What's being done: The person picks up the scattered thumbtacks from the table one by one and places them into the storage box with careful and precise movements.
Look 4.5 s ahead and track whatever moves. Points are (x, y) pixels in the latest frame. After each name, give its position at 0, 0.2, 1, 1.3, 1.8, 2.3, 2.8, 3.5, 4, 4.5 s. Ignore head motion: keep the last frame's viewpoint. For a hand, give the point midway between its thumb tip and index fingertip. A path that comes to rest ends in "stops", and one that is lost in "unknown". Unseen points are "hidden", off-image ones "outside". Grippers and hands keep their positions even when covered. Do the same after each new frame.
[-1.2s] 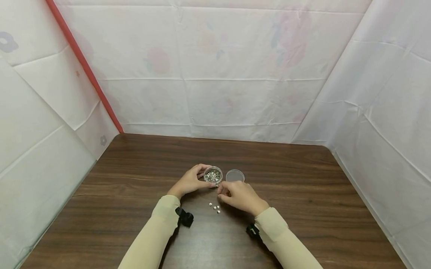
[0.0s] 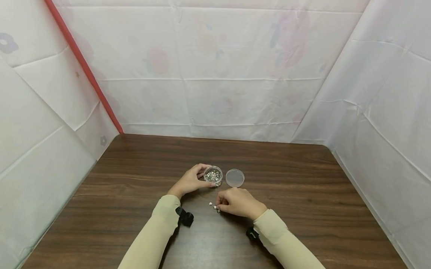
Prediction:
silver thumbtack: (218, 207) (217, 207) (217, 200) (216, 194) (217, 181) (217, 172) (215, 170) hidden hidden hidden
right hand: (211, 209) (211, 209) (211, 201) (211, 195) (211, 183) (212, 173) (210, 171) (212, 179) (215, 188) unknown

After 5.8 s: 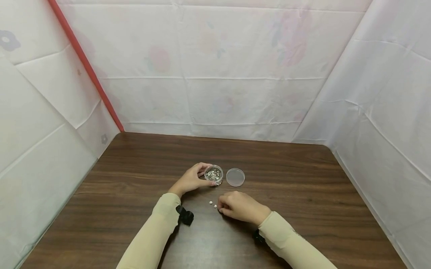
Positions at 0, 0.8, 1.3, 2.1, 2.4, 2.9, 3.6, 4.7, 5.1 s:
silver thumbtack: (219, 210) (221, 203) (222, 187) (219, 172) (216, 170) hidden hidden hidden hidden
right hand: (215, 212) (216, 204) (217, 188) (214, 173) (211, 171) (209, 172) (211, 189) (210, 208) (210, 208)

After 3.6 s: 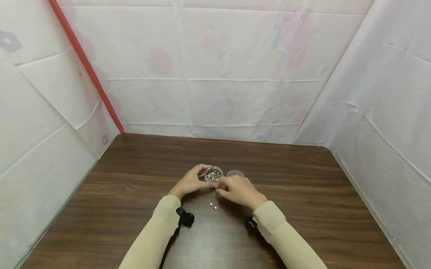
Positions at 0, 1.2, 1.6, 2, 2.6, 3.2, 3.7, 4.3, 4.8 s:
silver thumbtack: (215, 208) (215, 208) (215, 208) (215, 206) (217, 188) (217, 176) (215, 173) hidden hidden
right hand: (211, 190) (210, 210) (210, 209) (210, 209) (212, 189) (212, 176) (210, 174) (208, 185) (204, 202)

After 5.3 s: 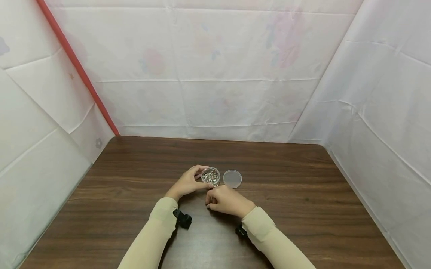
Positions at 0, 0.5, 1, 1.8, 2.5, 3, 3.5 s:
silver thumbtack: (207, 205) (208, 205) (209, 205) (213, 189) (215, 176) (215, 174) hidden
right hand: (201, 207) (202, 207) (204, 206) (207, 190) (210, 177) (210, 175) unknown

